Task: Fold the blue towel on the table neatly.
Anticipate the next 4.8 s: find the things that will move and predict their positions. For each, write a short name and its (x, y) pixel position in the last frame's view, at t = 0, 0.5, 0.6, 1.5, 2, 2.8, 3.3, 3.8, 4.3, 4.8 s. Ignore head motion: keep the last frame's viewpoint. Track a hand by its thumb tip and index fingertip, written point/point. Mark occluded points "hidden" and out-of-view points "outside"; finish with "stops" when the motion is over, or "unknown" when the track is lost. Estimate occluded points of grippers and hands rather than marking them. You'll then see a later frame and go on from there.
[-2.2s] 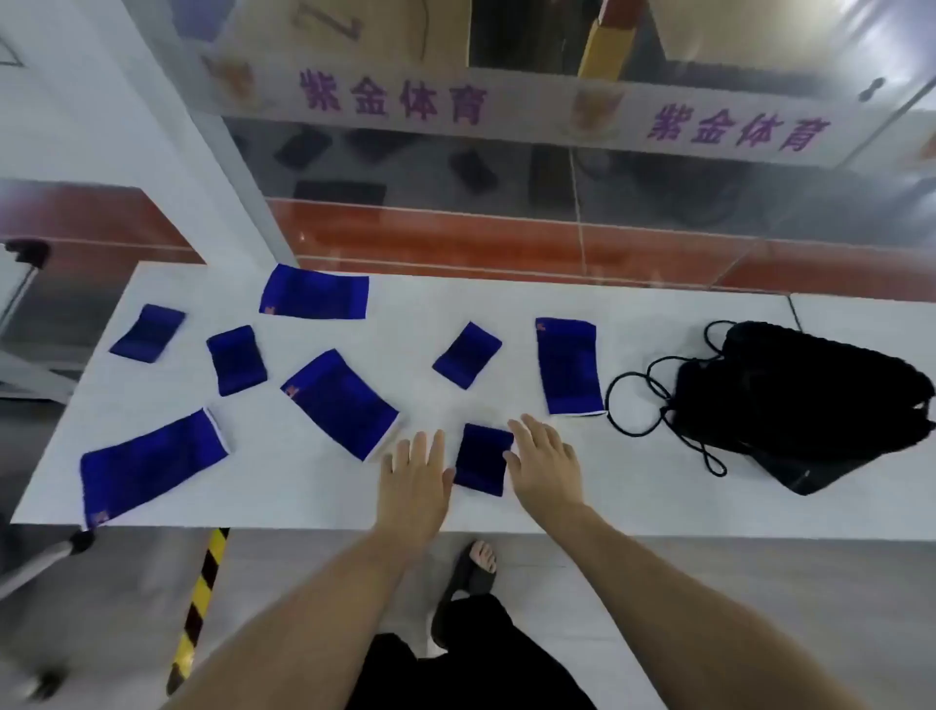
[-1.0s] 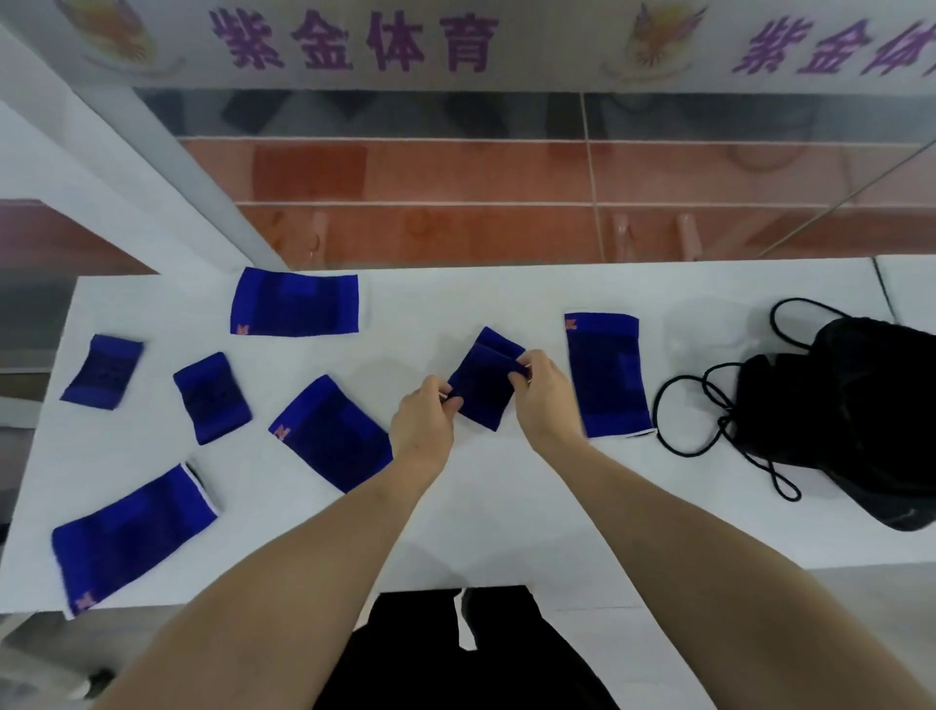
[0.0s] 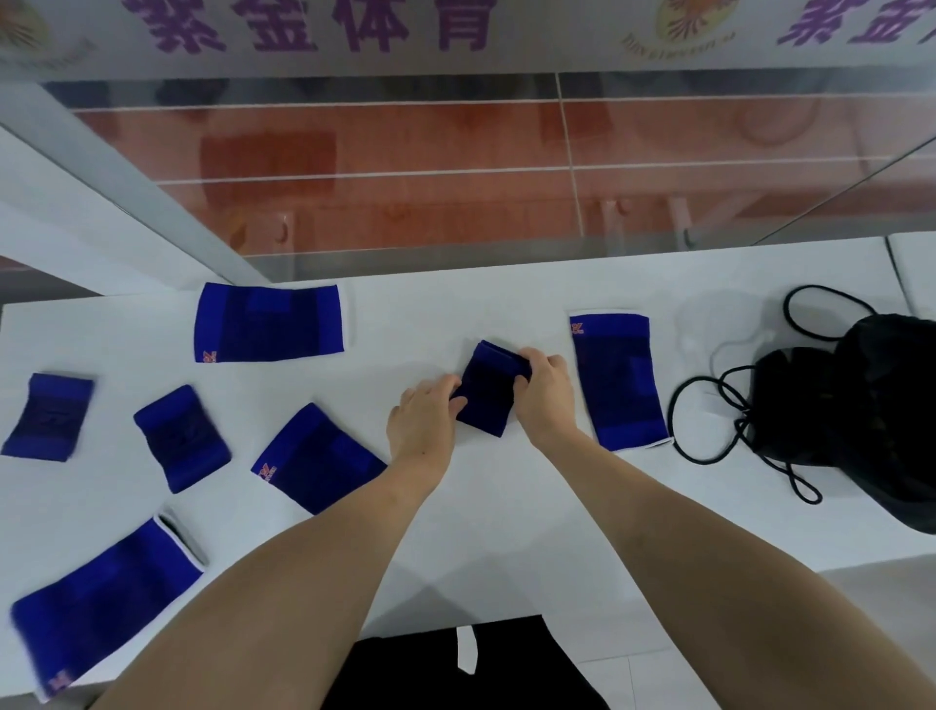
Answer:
small blue cloth band: (491, 389) (489, 394) (489, 385) (489, 409) stops
small blue cloth band: (496, 378) (490, 386) (490, 378) (487, 403) (489, 403) (486, 401) (479, 410) stops
left hand: (457, 394)/(454, 382) (467, 390)/(451, 359) (466, 374)/(455, 338) (469, 415)/(462, 409) (451, 444)/(467, 406) (450, 457)/(471, 403) (439, 478)/(432, 446) (247, 506)/(243, 482) (113, 495)/(120, 476) (133, 453)/(137, 441)
right hand: (527, 375)/(521, 354) (516, 376)/(518, 363) (517, 378)/(516, 356) (508, 405)/(511, 393) (513, 407)/(512, 390) (512, 421)/(509, 385) (501, 452)/(496, 425) (339, 464)/(332, 439) (187, 462)/(195, 437) (190, 432)/(203, 407)

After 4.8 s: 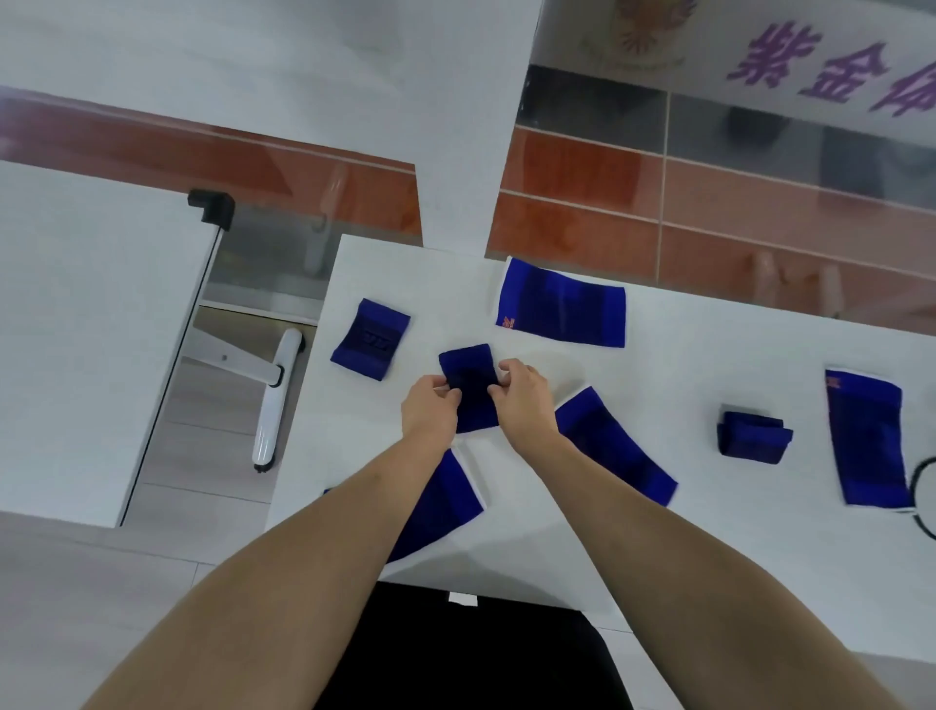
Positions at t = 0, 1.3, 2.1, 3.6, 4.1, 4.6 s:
small blue cloth band: (471, 386) (381, 343) (401, 359) (435, 370) (432, 369) (428, 362)
small blue cloth band: (370, 340) (370, 340) (400, 354) (434, 366) (432, 367) (427, 359)
left hand: (450, 390)/(443, 379) (348, 342)/(350, 334) (377, 355)/(370, 353) (411, 376)/(404, 366) (402, 389)/(408, 359) (400, 404)/(415, 354)
right hand: (496, 385)/(503, 365) (399, 343)/(405, 343) (428, 359)/(428, 356) (454, 369)/(464, 376) (457, 364)/(451, 348) (448, 364)/(446, 343)

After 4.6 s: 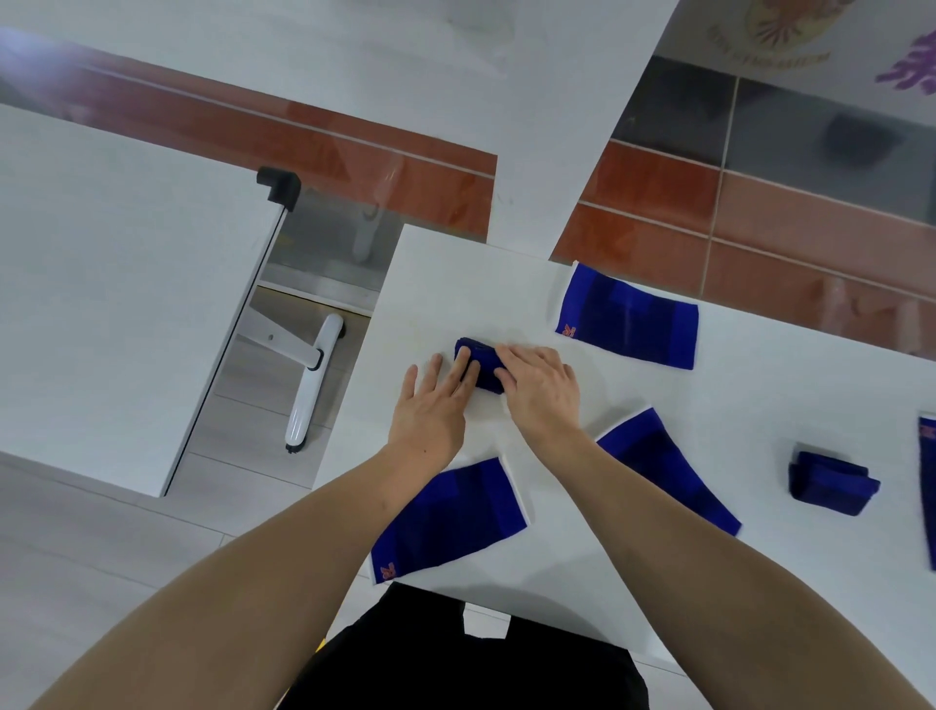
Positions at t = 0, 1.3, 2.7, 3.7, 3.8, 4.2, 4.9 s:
large blue cloth sleeve with white edge: (627, 318) (630, 325) (688, 501) (675, 490) (676, 490) (690, 498) (725, 433)
large blue cloth sleeve with white edge: (667, 468) (667, 468) (667, 468) (695, 504) (695, 504) (708, 511) (744, 453)
left hand: (449, 405)/(470, 355) (546, 395)/(559, 363) (623, 444)/(622, 442) (604, 438)/(612, 442) (606, 435)/(615, 440) (659, 452)/(656, 441) (679, 457)/(701, 435)
right hand: (504, 369)/(503, 347) (618, 343)/(614, 327) (700, 496)/(706, 465) (701, 488)/(709, 484) (699, 488)/(709, 484) (705, 470)/(707, 435) (761, 469)/(756, 433)

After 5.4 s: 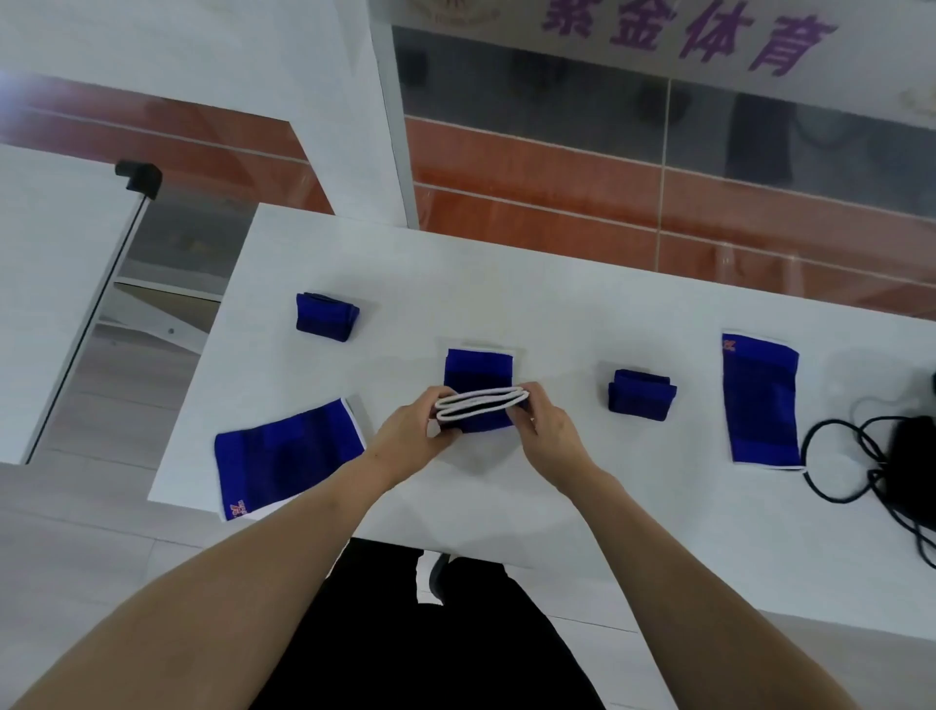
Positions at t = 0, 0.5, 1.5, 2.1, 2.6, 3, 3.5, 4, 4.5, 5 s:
large blue cloth sleeve with white edge: (288, 457) (288, 457) (288, 457) (288, 457) (287, 455) (303, 451) (401, 453) (671, 456) (791, 433) (757, 397)
left hand: (457, 427)/(456, 399) (454, 394)/(451, 367) (486, 400)/(481, 359) (339, 451)/(336, 424) (243, 491)/(213, 455) (247, 480)/(236, 465) (331, 424)/(338, 415) (633, 427)/(599, 395) (794, 430)/(791, 400) (753, 398)/(754, 351)
right hand: (514, 404)/(513, 404) (522, 380)/(528, 388) (514, 403)/(521, 371) (413, 442)/(415, 418) (305, 456)/(301, 415) (309, 462)/(317, 423) (415, 461)/(399, 416) (726, 473)/(725, 422) (861, 448)/(876, 399) (822, 413)/(831, 366)

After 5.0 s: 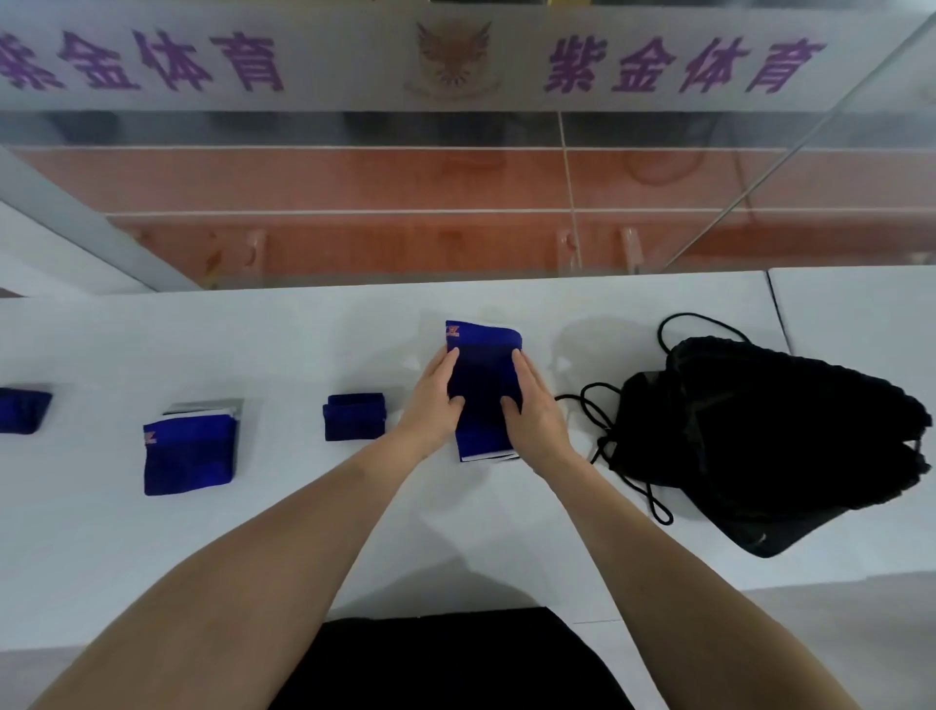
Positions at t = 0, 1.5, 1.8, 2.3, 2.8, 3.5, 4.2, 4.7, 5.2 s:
small blue cloth band: (355, 417) (355, 417) (355, 417) (355, 417) (355, 417) (355, 417) (355, 417) (344, 417) (309, 426)
small blue cloth band: (355, 414) (355, 414) (355, 414) (355, 414) (355, 414) (355, 414) (355, 414) (344, 414) (308, 423)
large blue cloth sleeve with white edge: (484, 391) (483, 404) (471, 380) (474, 372) (463, 429) (460, 422) (449, 424) (458, 424) (458, 424)
large blue cloth sleeve with white edge: (484, 395) (483, 400) (471, 384) (475, 376) (463, 421) (459, 416) (448, 417) (458, 418) (458, 418)
left hand: (456, 398)/(454, 350) (459, 373)/(467, 374) (448, 360)/(456, 357) (430, 397)/(440, 380) (424, 446)/(428, 438) (443, 433)/(441, 407) (404, 445)/(417, 417) (290, 455)/(298, 427) (169, 466)/(185, 444)
right hand: (514, 400)/(517, 351) (509, 389)/(527, 366) (507, 369)/(489, 354) (497, 395)/(494, 380) (489, 432)/(496, 429) (484, 431)/(485, 409) (470, 432)/(468, 409) (346, 431)/(348, 393) (302, 445)/(311, 418)

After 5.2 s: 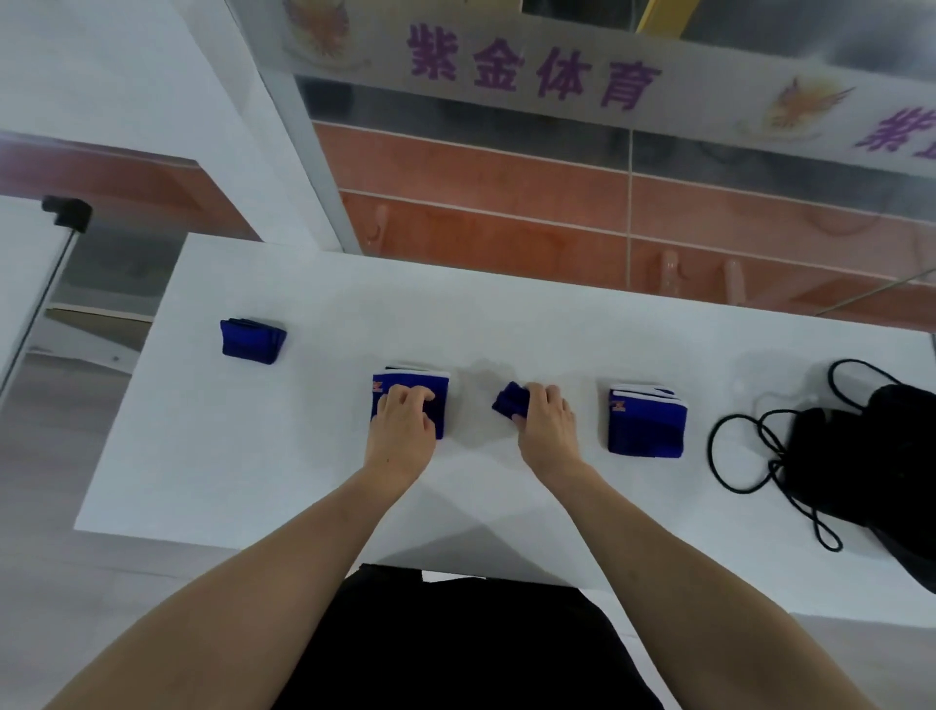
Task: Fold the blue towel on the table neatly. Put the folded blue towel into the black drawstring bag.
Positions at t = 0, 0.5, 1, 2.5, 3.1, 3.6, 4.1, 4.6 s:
small blue cloth band: (515, 401) (379, 352) (344, 368) outside outside outside hidden hidden
small blue cloth band: (515, 398) (379, 349) (344, 366) outside outside outside hidden hidden
small blue cloth band: (253, 341) (253, 341) (271, 355) (851, 576) outside (932, 459) hidden hidden
small blue cloth band: (253, 338) (253, 338) (274, 355) (853, 573) outside (932, 456) hidden hidden
left hand: (418, 414)/(426, 397) (263, 367)/(270, 341) (259, 371)/(264, 336) (873, 602)/(857, 548) outside outside/(930, 440) (893, 475)/(886, 455) (915, 478)/(899, 462)
right hand: (519, 417)/(527, 394) (376, 365)/(391, 339) (340, 380)/(351, 354) outside outside outside outside outside

